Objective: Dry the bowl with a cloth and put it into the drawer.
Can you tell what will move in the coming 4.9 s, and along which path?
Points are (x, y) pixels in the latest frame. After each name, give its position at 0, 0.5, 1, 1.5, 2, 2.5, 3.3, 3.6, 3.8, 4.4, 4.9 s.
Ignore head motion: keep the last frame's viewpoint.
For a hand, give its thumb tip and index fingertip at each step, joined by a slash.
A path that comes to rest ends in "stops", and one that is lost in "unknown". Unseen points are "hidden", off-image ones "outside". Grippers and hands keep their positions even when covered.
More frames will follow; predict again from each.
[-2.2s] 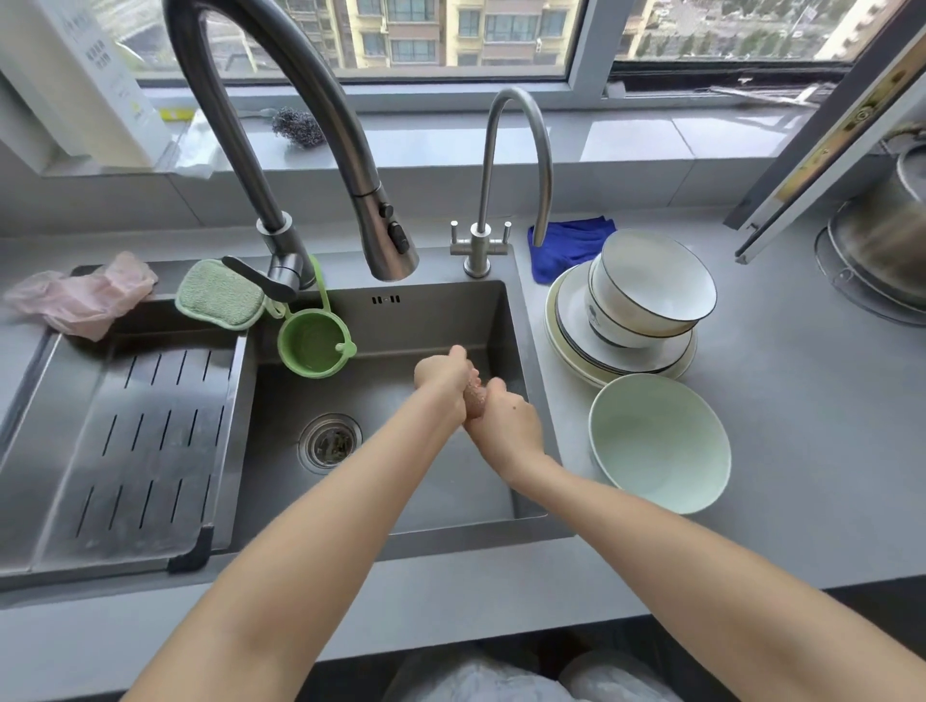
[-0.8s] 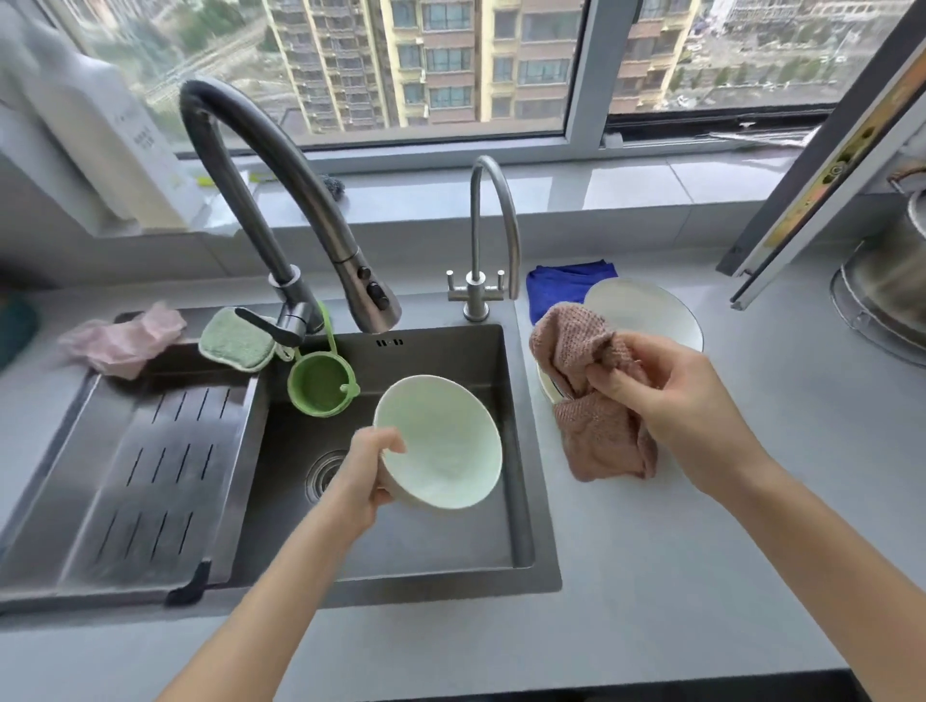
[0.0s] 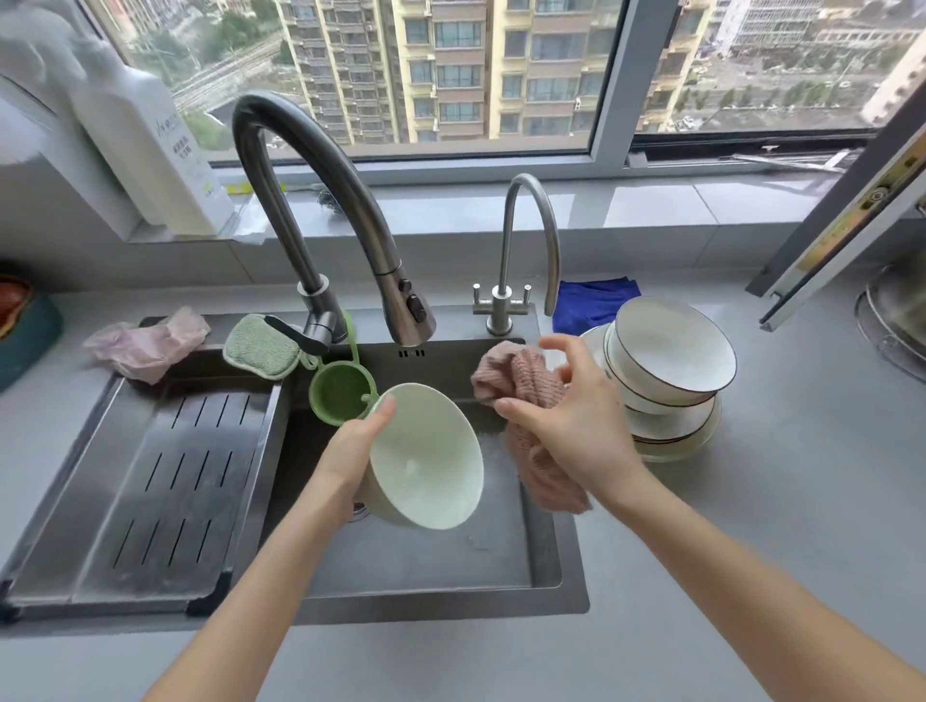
pale green bowl: (422, 457) (428, 479) (434, 471) (466, 478) (460, 494) (504, 488) (460, 397) (499, 413) (531, 439) (705, 505) outside
dusty pink dish cloth: (528, 417) (442, 463) (434, 529) (454, 479) (456, 545) (481, 417) (528, 396) (569, 348) (572, 355) (786, 614) outside
left hand: (403, 389)/(416, 425) (407, 407)/(442, 420) (406, 395)/(434, 424) (432, 390)/(467, 414) (422, 409)/(459, 447) (443, 407)/(491, 433) (477, 477)/(495, 430) (456, 470)/(476, 445) (466, 445)/(489, 431) (604, 509)/(633, 478) outside
right hand: (497, 400)/(532, 342) (432, 510)/(392, 482) (414, 538)/(389, 507) (442, 518)/(426, 487) (463, 588)/(426, 562) (459, 456)/(452, 386) (515, 433)/(506, 377) (545, 365)/(554, 314) (549, 381)/(530, 333) (761, 491)/(720, 487) outside

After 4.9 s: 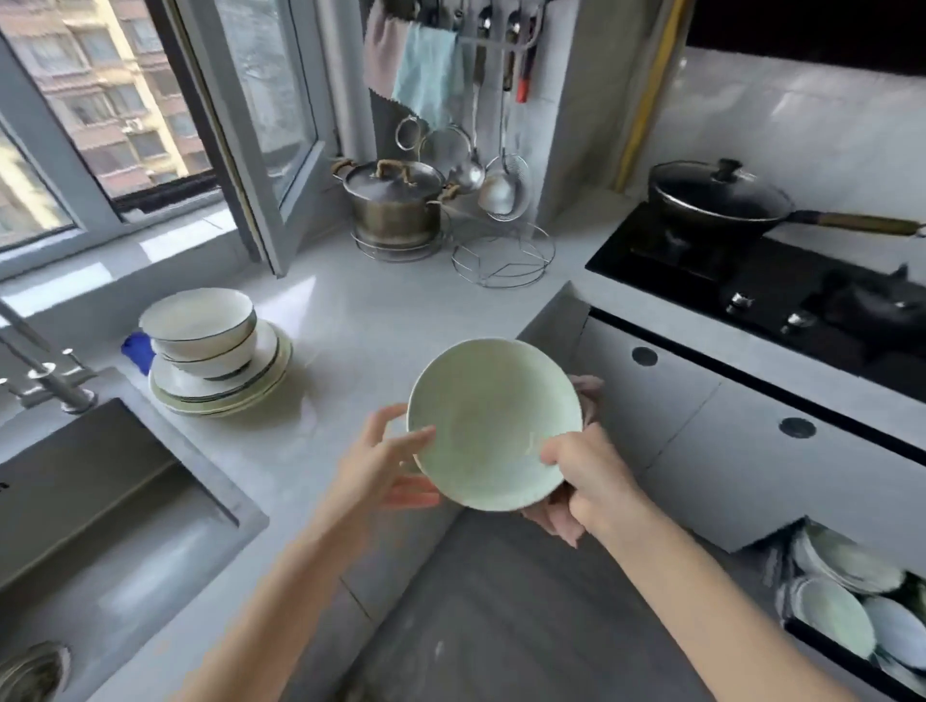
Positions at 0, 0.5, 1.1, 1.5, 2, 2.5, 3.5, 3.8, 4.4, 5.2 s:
pale green bowl: (493, 424) (911, 616) outside outside outside outside (849, 611) (859, 609) outside outside
dusty pink dish cloth: (567, 499) (925, 649) outside outside outside outside (886, 672) (903, 665) outside outside
shallow grey drawer with wire dish rack: (875, 485) (875, 485) (875, 485) (875, 485) (875, 485) (875, 485) (875, 485) (875, 485) (875, 485) outside
left hand: (439, 435)/(432, 407) (763, 524)/(784, 546) outside outside outside outside (799, 594)/(788, 610) (802, 593)/(792, 609) outside outside
right hand: (542, 456)/(534, 415) (848, 559)/(839, 519) outside outside outside outside (875, 638)/(872, 627) (885, 627)/(883, 617) outside outside

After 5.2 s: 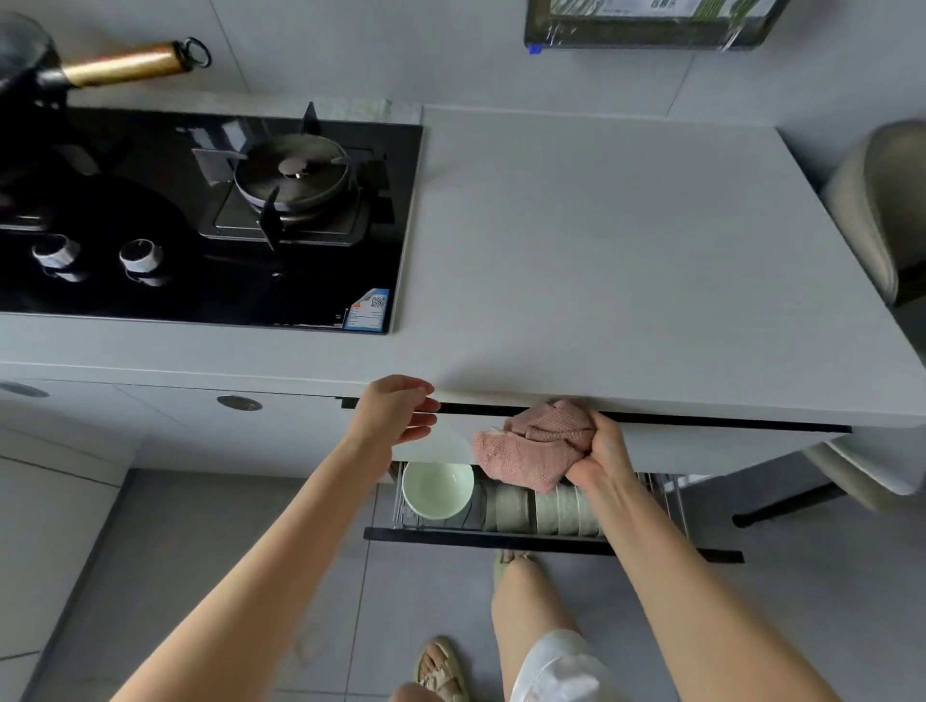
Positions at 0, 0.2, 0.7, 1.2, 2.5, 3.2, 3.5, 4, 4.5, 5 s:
dusty pink dish cloth: (534, 444) (535, 483) (551, 621) outside hidden hidden hidden hidden hidden hidden
shallow grey drawer with wire dish rack: (615, 441) (614, 455) (616, 525) (673, 665) hidden hidden hidden hidden hidden hidden
left hand: (418, 394)/(433, 390) (407, 404)/(427, 398) (423, 473)/(445, 471) (280, 689)/(300, 659) unknown
right hand: (568, 408)/(558, 407) (579, 445)/(563, 446) (581, 553)/(570, 564) (437, 643)/(451, 678) unknown

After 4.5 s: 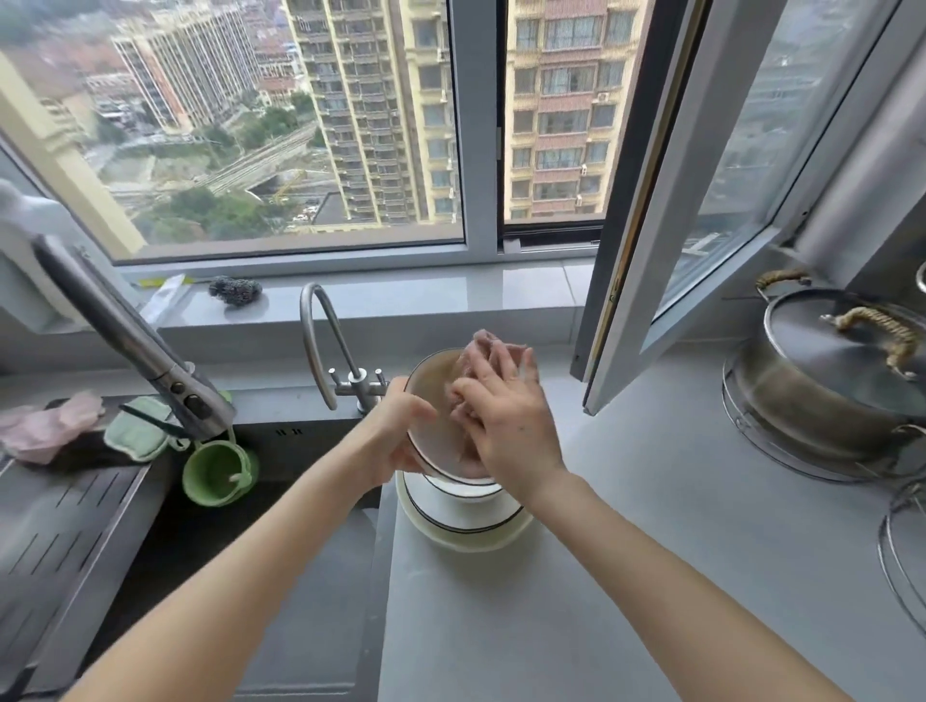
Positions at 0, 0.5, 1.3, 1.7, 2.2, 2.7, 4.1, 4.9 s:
dusty pink dish cloth: (480, 379) (405, 493) (586, 447) (632, 439) (721, 358) (511, 469) (644, 526) (672, 592)
white dark-rimmed bowl with print: (456, 417) (431, 463) (464, 409) (544, 451) (533, 443) (543, 486) (559, 418) (701, 430)
left hand: (434, 411)/(439, 389) (418, 391)/(435, 419) (445, 424)/(473, 423) (513, 502)/(541, 463) (487, 473)/(518, 437) (515, 390)/(547, 427) (512, 462)/(545, 455) (620, 429)/(628, 391)
right hand: (460, 406)/(456, 401) (418, 532)/(358, 495) (599, 418)/(572, 372) (617, 321)/(568, 332) (831, 262)/(782, 260) (493, 505)/(492, 430) (683, 314)/(601, 314) outside/(907, 423)

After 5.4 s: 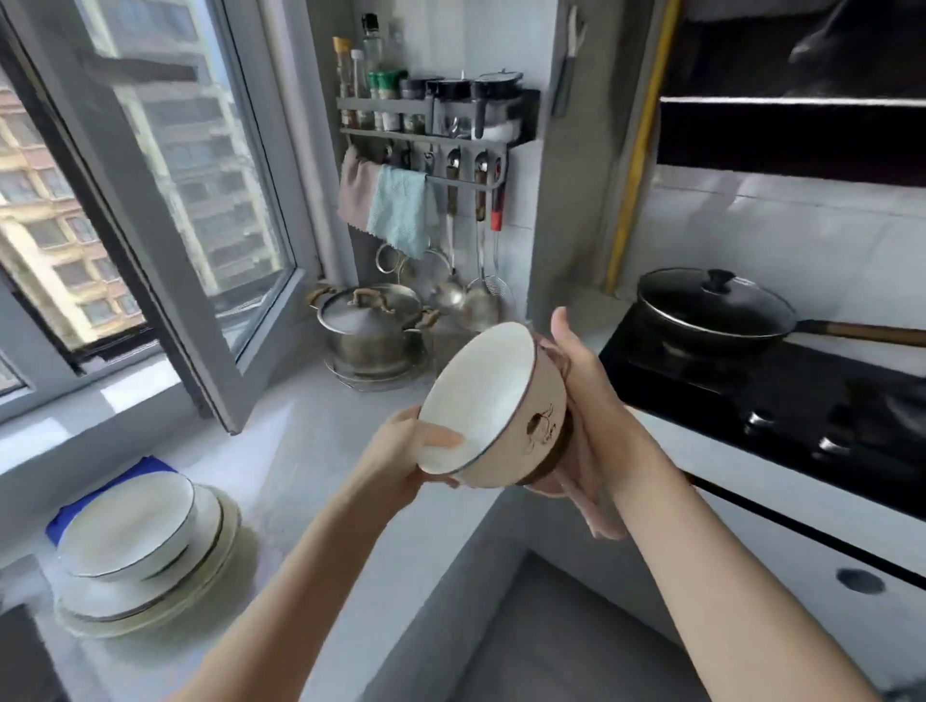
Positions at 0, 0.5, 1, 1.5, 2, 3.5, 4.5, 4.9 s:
dusty pink dish cloth: (576, 470) outside outside outside outside outside outside outside
white dark-rimmed bowl with print: (495, 405) (870, 443) outside outside outside outside outside outside
left hand: (459, 447)/(468, 428) (851, 494)/(822, 461) outside outside outside outside outside outside
right hand: (561, 305)/(500, 345) outside outside outside outside outside outside outside

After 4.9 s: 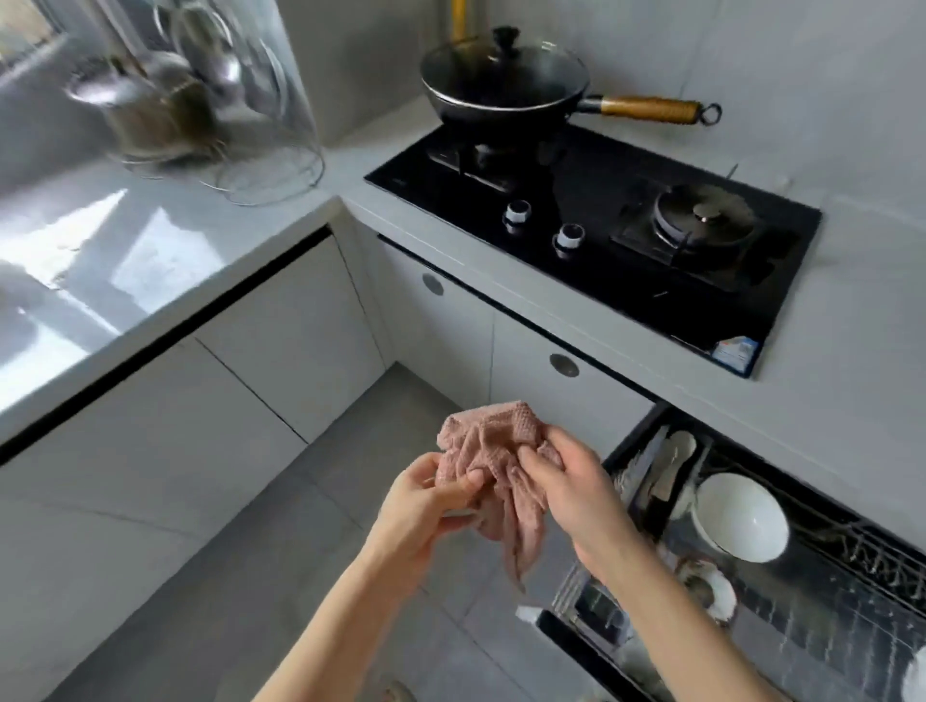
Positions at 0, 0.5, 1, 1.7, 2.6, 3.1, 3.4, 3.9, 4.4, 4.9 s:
dusty pink dish cloth: (495, 466) outside outside outside outside outside outside outside outside outside
left hand: (496, 495)/(477, 472) outside outside outside outside outside outside outside outside outside
right hand: (518, 456)/(501, 444) (139, 346)/(113, 363) outside outside outside outside outside outside outside outside

